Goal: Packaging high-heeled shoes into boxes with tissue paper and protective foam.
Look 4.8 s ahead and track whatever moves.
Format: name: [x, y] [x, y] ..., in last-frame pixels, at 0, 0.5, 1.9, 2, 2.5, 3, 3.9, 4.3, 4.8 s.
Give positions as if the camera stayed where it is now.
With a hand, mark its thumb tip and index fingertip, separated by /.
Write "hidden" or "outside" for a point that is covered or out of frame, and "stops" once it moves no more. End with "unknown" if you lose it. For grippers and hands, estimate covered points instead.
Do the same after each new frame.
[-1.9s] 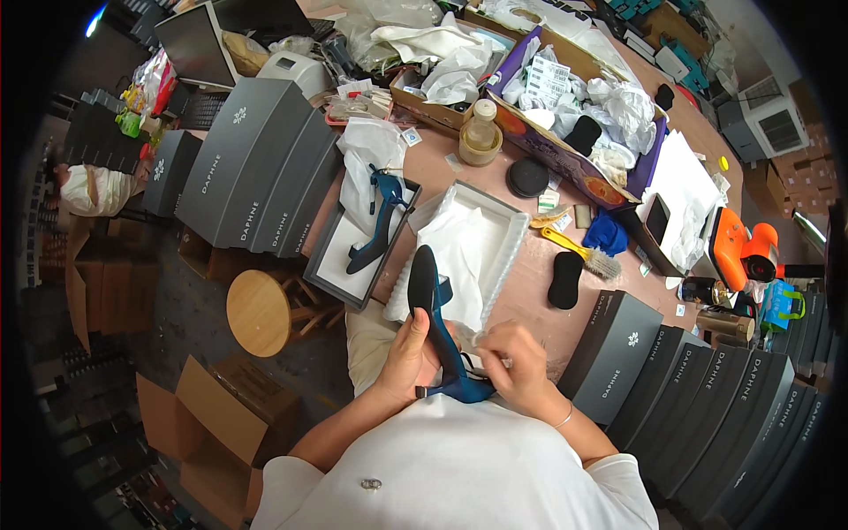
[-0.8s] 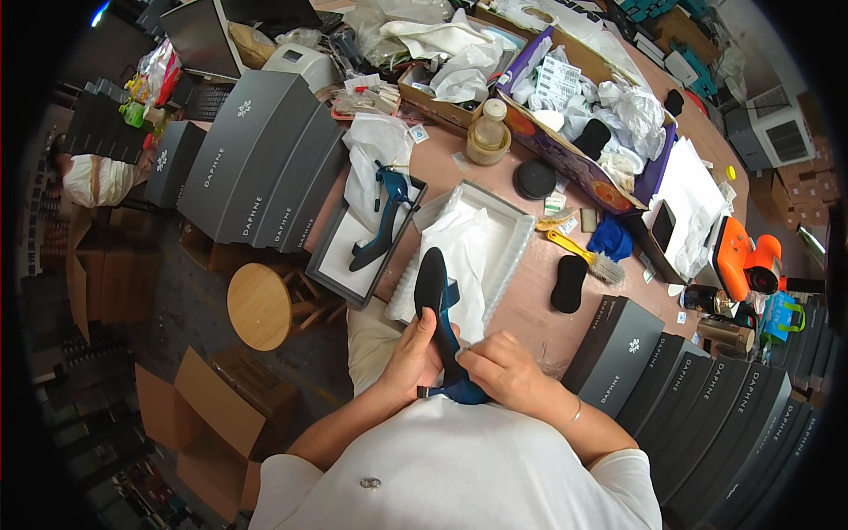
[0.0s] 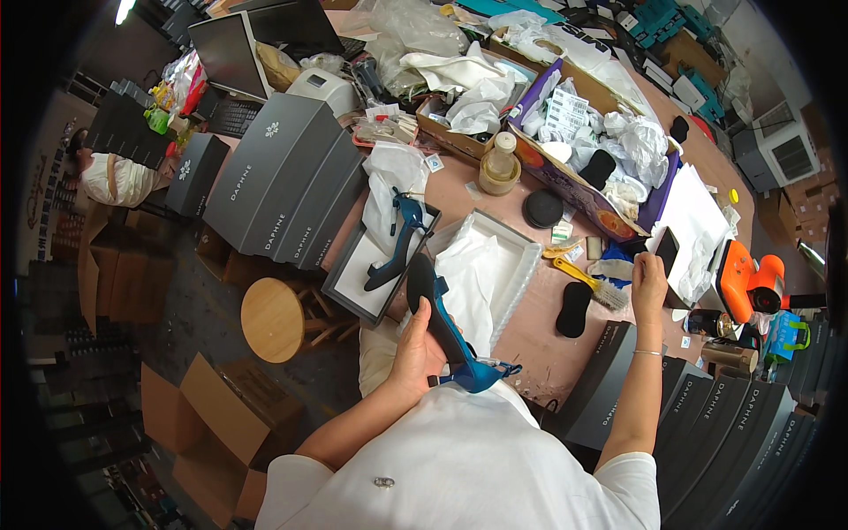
blue high-heeled shoe: [444, 331] [448, 342] [459, 349] [457, 349] [455, 354] [456, 349] [443, 319] [476, 313] [507, 306]
small pale cleaning tool: [474, 358] [479, 353] [507, 349] [498, 355] [468, 362] [485, 363] hidden hidden hidden
left hand: [420, 299]/[444, 304] [427, 313]/[449, 314] [442, 325]/[461, 330] [440, 323]/[461, 329] [440, 327]/[461, 326] [440, 328]/[462, 330] [407, 283]/[438, 285] [465, 308]/[480, 302] [409, 250]/[399, 235]
right hand: [638, 262]/[641, 259] [488, 352]/[490, 346] [495, 359]/[499, 355] [490, 358]/[496, 354] [469, 379]/[470, 367] [481, 372]/[486, 363] [638, 272]/[642, 267] [540, 344]/[504, 328] [553, 336]/[543, 337]

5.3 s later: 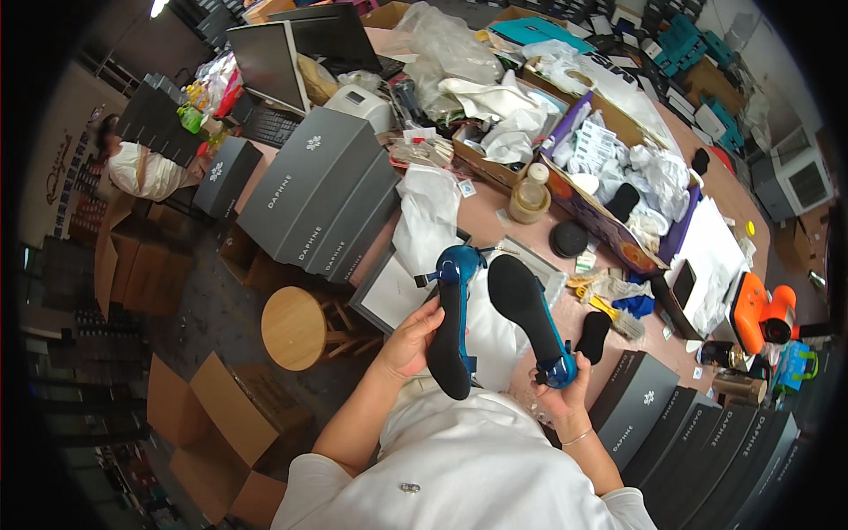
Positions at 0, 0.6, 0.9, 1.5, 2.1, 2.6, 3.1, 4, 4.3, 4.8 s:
blue high-heeled shoe: [537, 322] [582, 343] [565, 364] [580, 406] [512, 426] [448, 399] [487, 328] [512, 333] [477, 308] hidden
blue high-heeled shoe: [450, 325] [413, 283] [419, 261] stops
white tissue shoe bag: [493, 331] [493, 331] [494, 325] [631, 303] [549, 359] [404, 339] [469, 319] [508, 331] [475, 305] [492, 278]
white foam sheet: [541, 276] [541, 276] [541, 276] [541, 276] [541, 276] [541, 276] [541, 276] [541, 276] [541, 276] [502, 316]
left hand: [441, 307]/[455, 291] [417, 270]/[419, 262] [500, 281]/[494, 255] [585, 300]/[589, 296] [511, 299]/[524, 291] [400, 353]/[432, 347] [421, 376]/[446, 371] [458, 376]/[474, 323] [420, 337]/[424, 354] [452, 358]/[462, 348]
right hand: [584, 353]/[548, 346] [604, 385]/[587, 373] [578, 411]/[567, 397] [576, 455]/[567, 437] [552, 485]/[525, 455] [474, 417]/[457, 393] [437, 349]/[454, 329] [507, 352]/[518, 337] [474, 328]/[489, 312] [481, 342]/[490, 329]

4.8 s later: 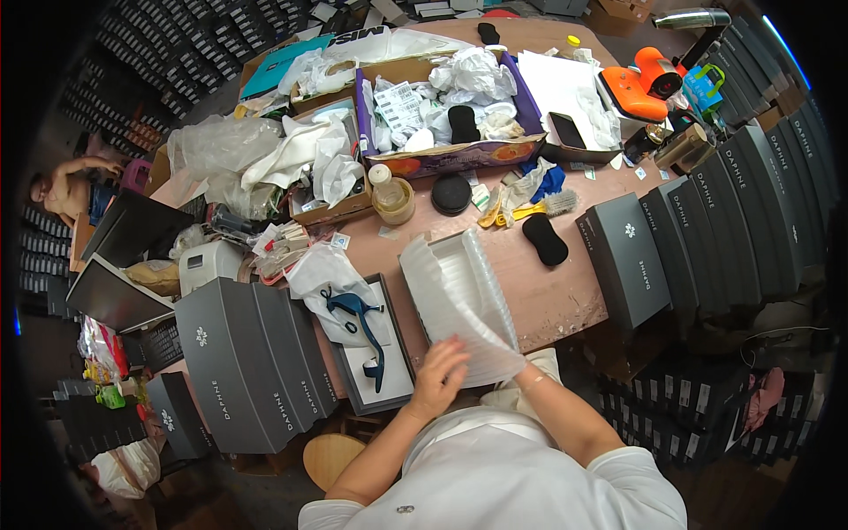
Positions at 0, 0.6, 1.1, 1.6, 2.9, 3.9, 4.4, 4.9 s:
blue high-heeled shoe: [368, 337] [362, 330] [414, 396] [437, 387] [388, 358] [437, 307] [448, 290] [433, 306]
white tissue shoe bag: [326, 281] [326, 281] [326, 281] [346, 288] [389, 332] [442, 302] [441, 287] [431, 300]
white foam sheet: [466, 311] [456, 302] [459, 301] [459, 301] [459, 301] [483, 353] [482, 283] [477, 291]
left hand: [468, 371]/[466, 357] [390, 343]/[360, 332] [407, 407]/[417, 383] [335, 305]/[330, 311] [440, 415]/[447, 402] [396, 324]/[394, 282] [469, 308]/[440, 284] [462, 313]/[446, 294]
right hand: [472, 335]/[467, 319] [454, 342]/[464, 316] [448, 377]/[434, 374] [509, 387]/[492, 391] [430, 364]/[417, 358] [469, 395]/[476, 363] [464, 330]/[466, 300] [494, 317]/[492, 322]

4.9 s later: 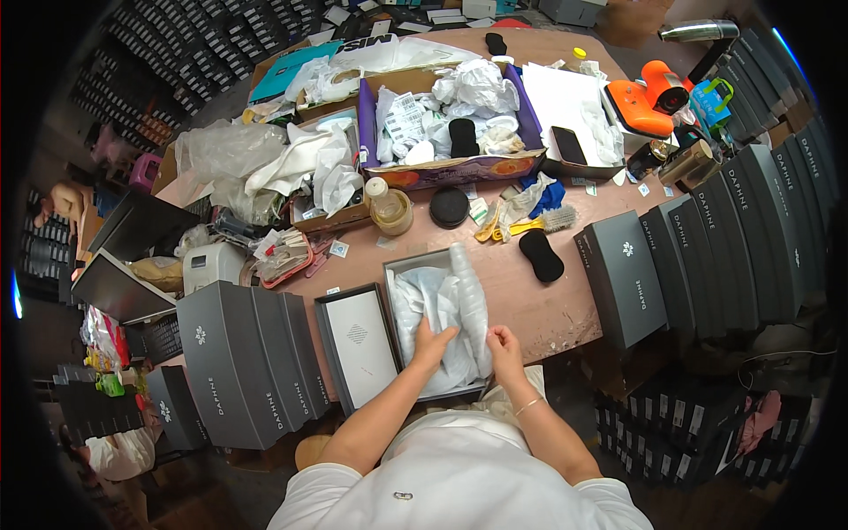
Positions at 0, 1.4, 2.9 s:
white foam sheet: [472, 305] [440, 309] hidden
gray shoe box lid: [358, 350] [358, 350] [425, 318]
left hand: [456, 325]/[443, 305] [437, 388]/[436, 386] [397, 334]/[399, 328]
right hand: [488, 332]/[485, 336] [406, 308]/[396, 286] [437, 306]/[461, 293]

